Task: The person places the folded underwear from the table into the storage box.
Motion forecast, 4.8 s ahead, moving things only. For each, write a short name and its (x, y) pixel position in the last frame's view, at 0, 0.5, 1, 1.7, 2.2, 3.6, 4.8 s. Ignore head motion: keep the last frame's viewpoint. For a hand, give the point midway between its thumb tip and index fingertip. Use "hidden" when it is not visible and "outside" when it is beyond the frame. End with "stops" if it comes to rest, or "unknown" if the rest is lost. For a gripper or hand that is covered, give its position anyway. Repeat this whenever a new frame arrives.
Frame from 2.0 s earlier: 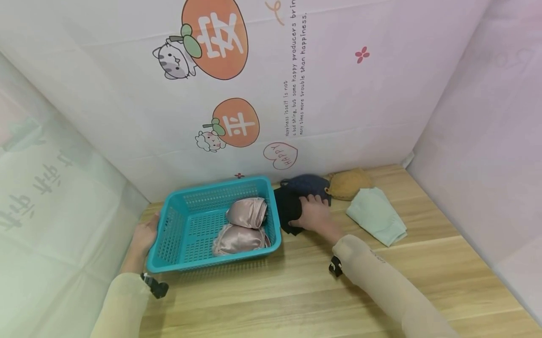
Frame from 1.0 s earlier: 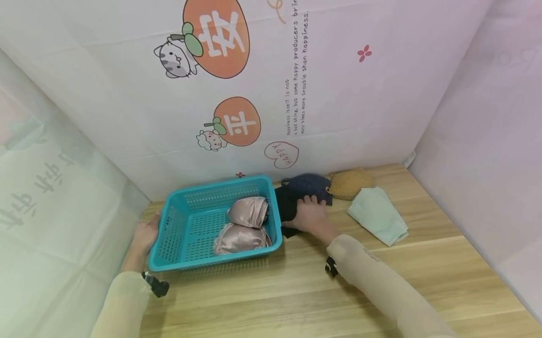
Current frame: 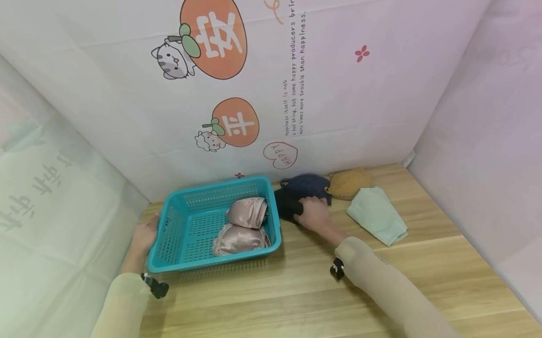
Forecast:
black folded underwear: (290, 205) (290, 195) (290, 188) (290, 183) (286, 179) (252, 187) (218, 202)
right hand: (302, 210) (307, 200) (308, 193) (308, 189) (302, 187) (271, 194) (238, 207)

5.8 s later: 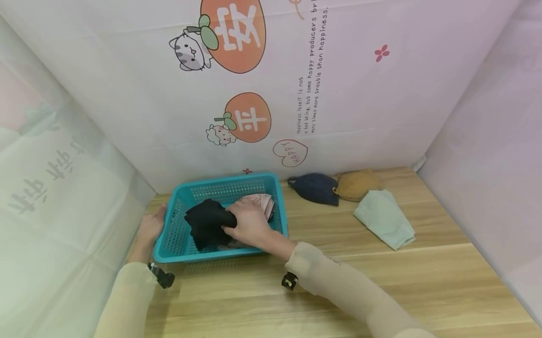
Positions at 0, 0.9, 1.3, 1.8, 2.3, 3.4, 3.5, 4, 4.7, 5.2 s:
black folded underwear: (209, 223) (212, 238) (215, 237) stops
right hand: (229, 220) (232, 230) (238, 224) (246, 218) (255, 211) (274, 200) (275, 199) (286, 193) (301, 188) (311, 185)

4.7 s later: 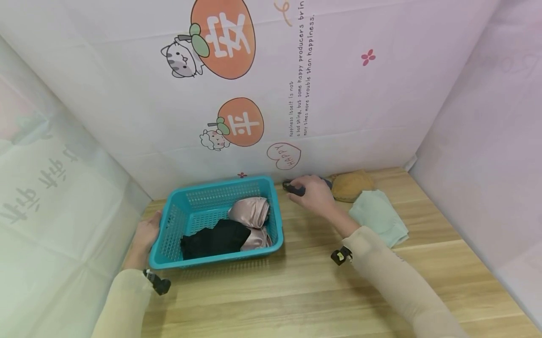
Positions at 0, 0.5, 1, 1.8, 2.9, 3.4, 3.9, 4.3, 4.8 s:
right hand: (294, 190) (305, 186) (311, 186) (316, 184) (318, 183) (317, 184) (316, 182) (316, 185) (312, 188)

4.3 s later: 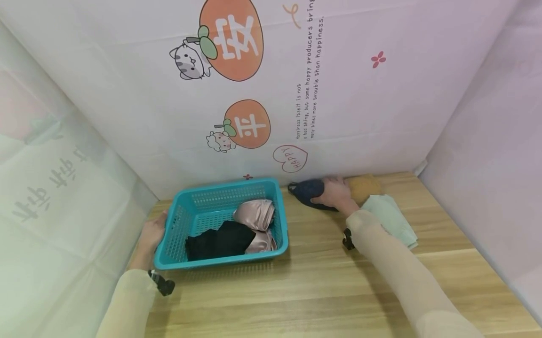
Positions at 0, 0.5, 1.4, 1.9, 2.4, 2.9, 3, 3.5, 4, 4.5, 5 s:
navy blue folded bra: (311, 192) (308, 193) (305, 189) (305, 183) (303, 179) (299, 175) (297, 174) (288, 172) (273, 174) (260, 177) (245, 184)
right hand: (322, 188) (318, 191) (319, 192) (322, 187) (320, 188) (315, 183) (314, 183) (304, 180) (290, 180) (277, 181) (262, 186)

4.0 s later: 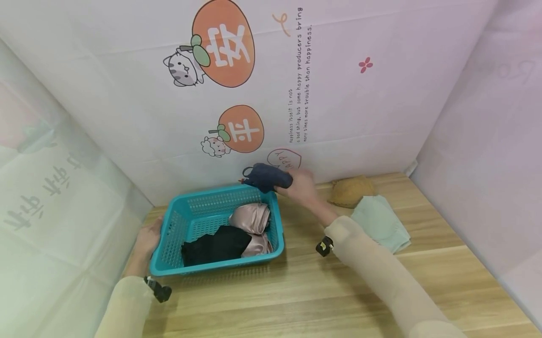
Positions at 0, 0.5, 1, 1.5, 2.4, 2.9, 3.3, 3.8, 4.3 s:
navy blue folded bra: (268, 177) (255, 180) (240, 187) (227, 193) (222, 217) stops
right hand: (284, 182) (271, 184) (257, 190) (244, 193) (234, 202) (236, 203) (241, 202) (249, 198) (258, 195)

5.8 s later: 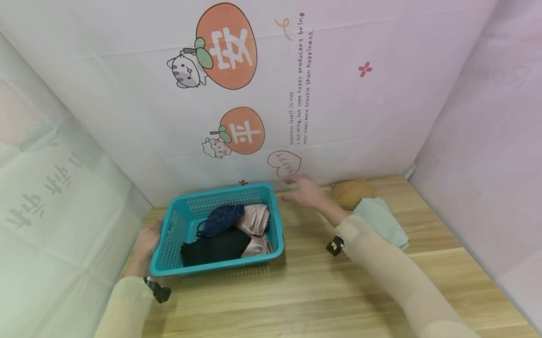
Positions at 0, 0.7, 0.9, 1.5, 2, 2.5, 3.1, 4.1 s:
right hand: (285, 188) (298, 185) (303, 184) (317, 181) (330, 179) (337, 179) (346, 181) (354, 187)

